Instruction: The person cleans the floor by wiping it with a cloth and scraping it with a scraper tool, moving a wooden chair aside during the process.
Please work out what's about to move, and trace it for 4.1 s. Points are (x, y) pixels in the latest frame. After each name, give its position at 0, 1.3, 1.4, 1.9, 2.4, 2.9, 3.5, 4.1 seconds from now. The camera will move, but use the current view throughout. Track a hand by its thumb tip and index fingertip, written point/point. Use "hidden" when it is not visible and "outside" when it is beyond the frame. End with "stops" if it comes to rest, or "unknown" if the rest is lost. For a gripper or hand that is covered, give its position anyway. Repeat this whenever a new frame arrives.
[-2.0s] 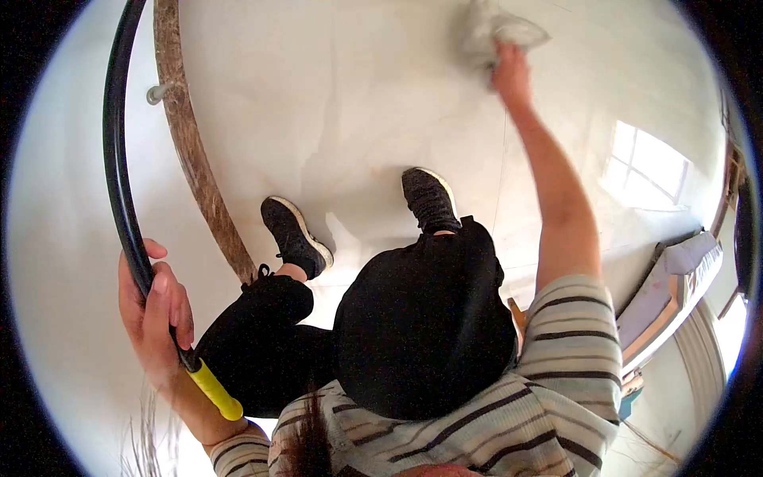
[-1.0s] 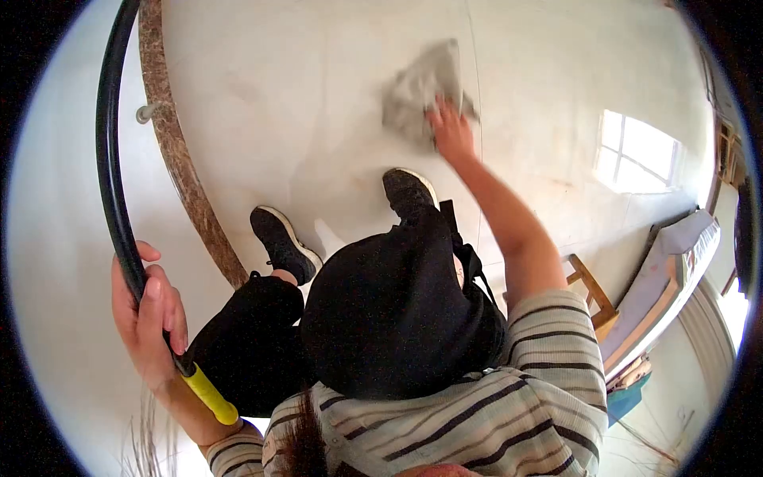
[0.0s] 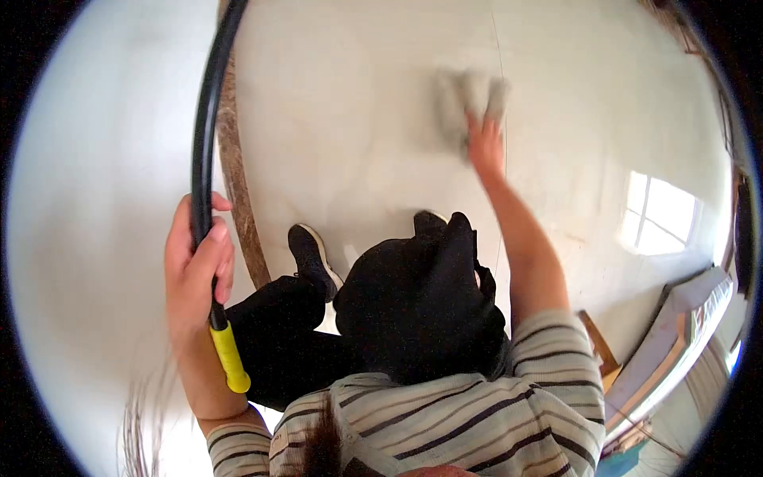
grey cleaning cloth: (470, 105) (257, 166) (238, 141) (211, 131) (258, 168) (263, 189) (271, 267) (280, 52)
long black and yellow floor scraper: (204, 149) (202, 296) (195, 277) (203, 244) (202, 260) (210, 247) (187, 279) (189, 236)
left hand: (221, 223)/(226, 207) (219, 342)/(216, 310) (211, 340)/(211, 303) (209, 328)/(211, 295) (210, 337)/(212, 307) (209, 329)/(214, 299) (199, 334)/(196, 314) (192, 318)/(193, 287)
right hand: (476, 135)/(471, 117) (276, 160)/(256, 150) (247, 139)/(235, 121) (218, 136)/(214, 120) (260, 148)/(269, 148) (256, 183)/(260, 179) (279, 271)/(273, 271) (287, 73)/(283, 61)

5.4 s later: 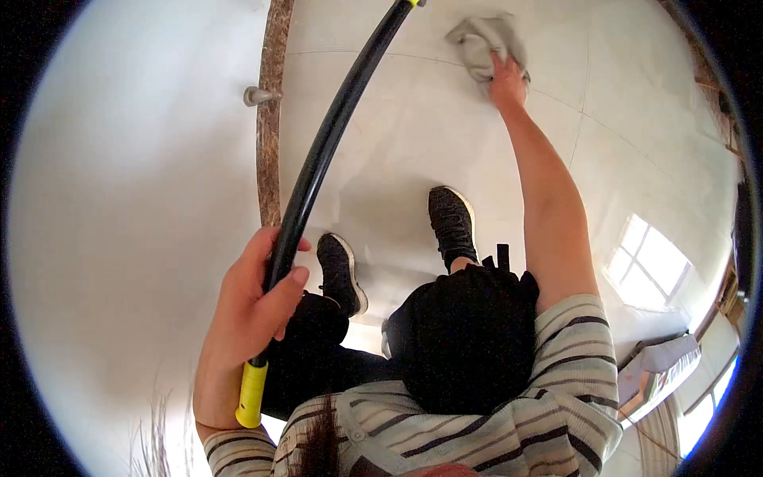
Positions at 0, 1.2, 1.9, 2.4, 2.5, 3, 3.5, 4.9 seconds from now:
grey cleaning cloth: (489, 45) (541, 364) (496, 336) (502, 343) (502, 343) (503, 338) (542, 272) (582, 110)
long black and yellow floor scraper: (312, 176) (473, 258) (540, 379) (590, 386) (611, 383) (609, 327) (608, 237) (533, 101)
left hand: (299, 271)/(303, 247) (474, 283)/(466, 248) (527, 391)/(530, 350) (558, 403)/(572, 357) (581, 401)/(588, 357) (597, 340)/(596, 309) (581, 280)/(570, 245) (495, 249)/(473, 202)
right hand: (496, 75)/(489, 51) (522, 377)/(543, 376) (489, 337)/(504, 341) (457, 360)/(460, 351) (436, 373)/(434, 369) (480, 333)/(507, 339) (513, 271)/(542, 270) (566, 130)/(585, 116)

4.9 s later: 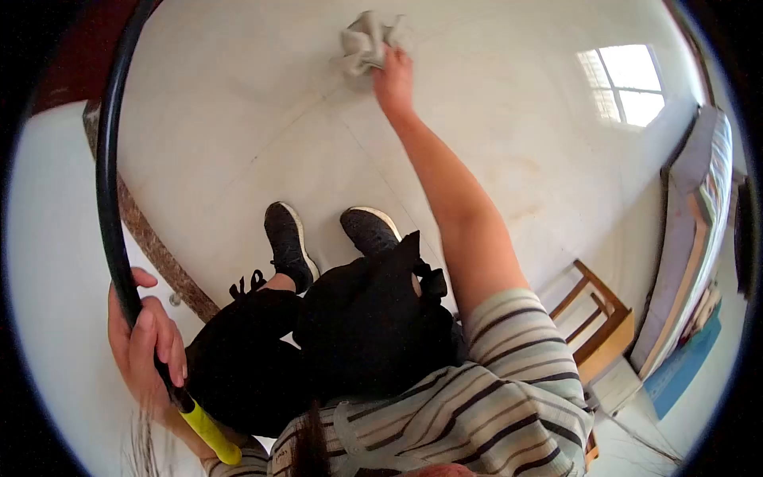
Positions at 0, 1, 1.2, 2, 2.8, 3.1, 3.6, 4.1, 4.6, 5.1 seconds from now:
grey cleaning cloth: (372, 43) (413, 96) (461, 221) (354, 81) (324, 89) (370, 142) (407, 82) stops
long black and yellow floor scraper: (110, 215) (109, 258) (136, 288) (154, 247) (143, 237) (165, 251) (199, 316) (512, 187) (458, 246) (442, 215)
left hand: (139, 303)/(145, 277) (131, 299)/(143, 267) (166, 326)/(171, 285) (168, 276)/(176, 260) (158, 283)/(165, 270) (172, 282)/(181, 270) (204, 302)/(226, 301) (459, 379)/(456, 360) (418, 396)/(434, 368) (420, 396)/(433, 366)
right hand: (380, 72)/(383, 45) (428, 128)/(427, 98) (457, 257)/(453, 238) (359, 108)/(358, 97) (343, 110)/(337, 92) (386, 165)/(378, 146) (365, 118)/(345, 122) (484, 171)/(485, 110) (447, 237)/(446, 214) (428, 205)/(427, 184)

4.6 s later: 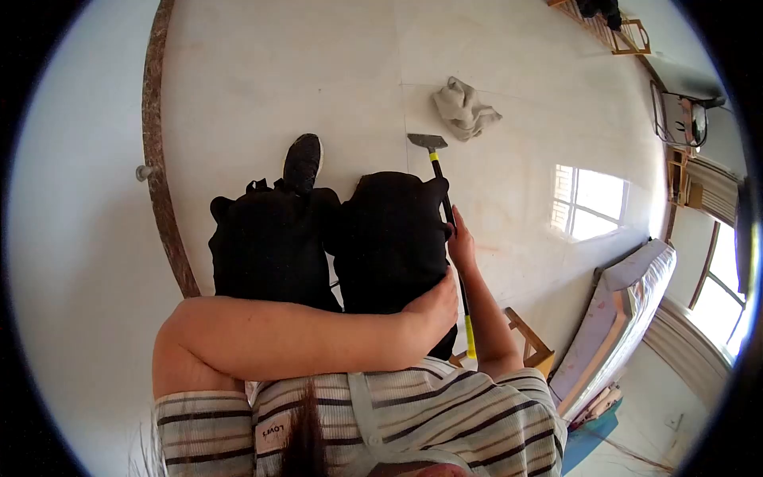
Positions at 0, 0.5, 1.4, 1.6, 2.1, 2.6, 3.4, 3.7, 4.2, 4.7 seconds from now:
long black and yellow floor scraper: (454, 235) (448, 209) (449, 210) (450, 206) (460, 161) (383, 147) (396, 142) (395, 147) (398, 153) (403, 161)
right hand: (449, 225)/(455, 207) (442, 197)/(446, 183) (444, 201)/(448, 184) (444, 196)/(448, 179) (453, 149)/(459, 140) (426, 111)/(421, 102) (411, 135)/(407, 115) (418, 130)/(414, 121) (424, 122)/(429, 102) (425, 208)/(420, 192)

